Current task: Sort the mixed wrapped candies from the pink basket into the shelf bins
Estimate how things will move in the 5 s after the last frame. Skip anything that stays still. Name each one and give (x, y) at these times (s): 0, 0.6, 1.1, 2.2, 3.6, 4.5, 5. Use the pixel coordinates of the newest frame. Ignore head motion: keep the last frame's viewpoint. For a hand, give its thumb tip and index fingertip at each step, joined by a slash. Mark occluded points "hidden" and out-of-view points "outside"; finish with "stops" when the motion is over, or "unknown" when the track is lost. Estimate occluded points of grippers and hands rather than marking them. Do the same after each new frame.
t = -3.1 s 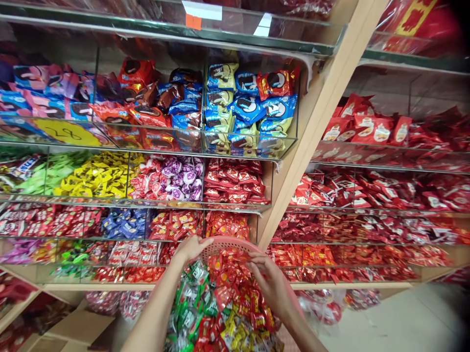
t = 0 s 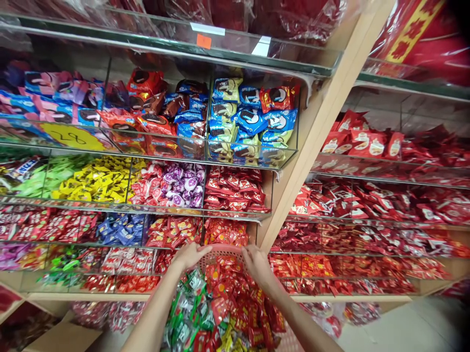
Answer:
right hand: (244, 247)/(240, 252) (239, 234)/(242, 228) (239, 227)/(238, 230) (244, 251)/(247, 246) (209, 271)/(210, 255) (219, 283)/(215, 256) (226, 308)/(216, 261)

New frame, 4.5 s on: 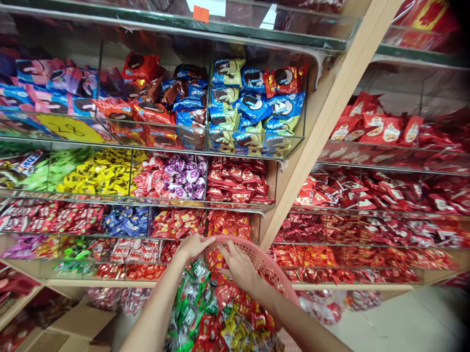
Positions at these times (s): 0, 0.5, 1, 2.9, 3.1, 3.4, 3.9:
right hand: (223, 272)/(218, 246) (230, 295)/(219, 252) (226, 224)/(226, 226) unknown

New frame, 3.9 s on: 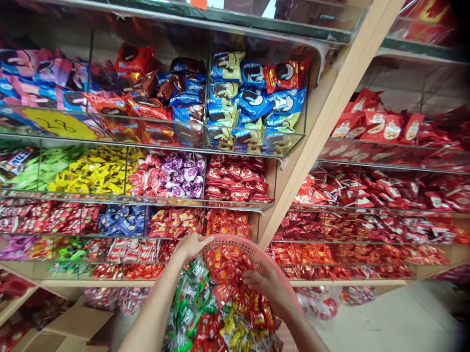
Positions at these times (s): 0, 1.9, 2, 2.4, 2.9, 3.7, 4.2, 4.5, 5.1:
right hand: (249, 270)/(250, 259) (220, 228)/(228, 222) (220, 228)/(227, 224) (223, 219)/(230, 224) (238, 276)/(239, 271) (232, 290)/(231, 277) (235, 280)/(229, 275) (232, 284)/(231, 272) (213, 226)/(216, 230)

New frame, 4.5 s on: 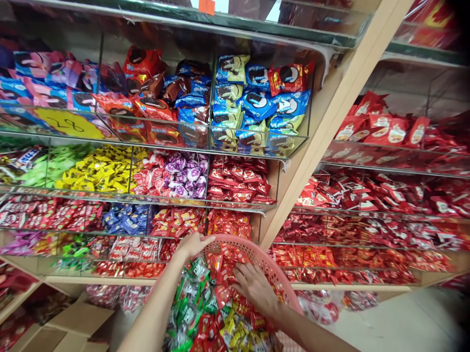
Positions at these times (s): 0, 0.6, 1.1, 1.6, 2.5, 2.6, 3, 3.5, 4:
small bunch of red wrapped candies: hidden hidden hidden (218, 223) (237, 247) (240, 250) (238, 268) (224, 291) hidden
right hand: (232, 284)/(232, 273) (215, 226)/(217, 230) (215, 223)/(219, 230) (222, 220)/(224, 224) (245, 234)/(245, 238) (248, 233)/(247, 238) (243, 250)/(242, 252) (227, 284)/(226, 288) (218, 297)/(220, 296)

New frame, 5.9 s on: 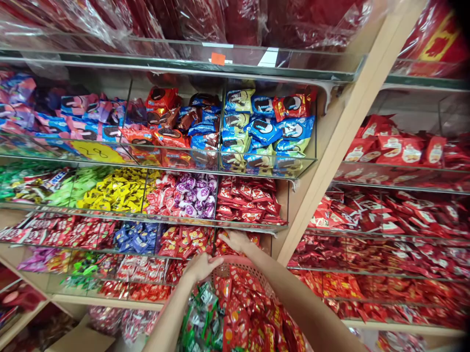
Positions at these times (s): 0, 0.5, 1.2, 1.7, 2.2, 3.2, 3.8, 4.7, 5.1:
pink plastic basket of mixed candies: (240, 312) (242, 317) (242, 326) (242, 327) (241, 332) (241, 332) (241, 334) (241, 329) (241, 330)
red and orange wrapped candies: hidden hidden hidden (238, 243) (251, 308) (247, 315) (247, 320) hidden hidden
right hand: (220, 236)/(221, 232) (241, 236)/(237, 236) (232, 248)/(239, 252) (242, 237)/(245, 242) (257, 299)/(265, 311) (254, 304)/(258, 303) (258, 309)/(259, 309) (251, 248)/(252, 245) (249, 251)/(252, 248)

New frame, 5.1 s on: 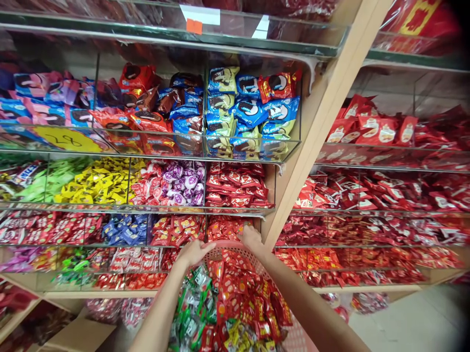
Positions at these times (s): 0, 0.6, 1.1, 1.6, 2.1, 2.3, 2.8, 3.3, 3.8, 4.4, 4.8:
red and orange wrapped candies: (238, 232) (238, 233) (241, 271) (239, 294) (234, 293) (234, 292) (235, 294) hidden hidden hidden hidden
right hand: (239, 236)/(242, 232) (239, 231)/(242, 235) (246, 265)/(251, 269) (243, 283)/(249, 284) (243, 278)/(246, 281) (242, 275)/(245, 279) (245, 278)/(247, 280) (247, 271)/(250, 281) (232, 236)/(233, 233) (231, 238)/(233, 231) (231, 233)/(234, 230)

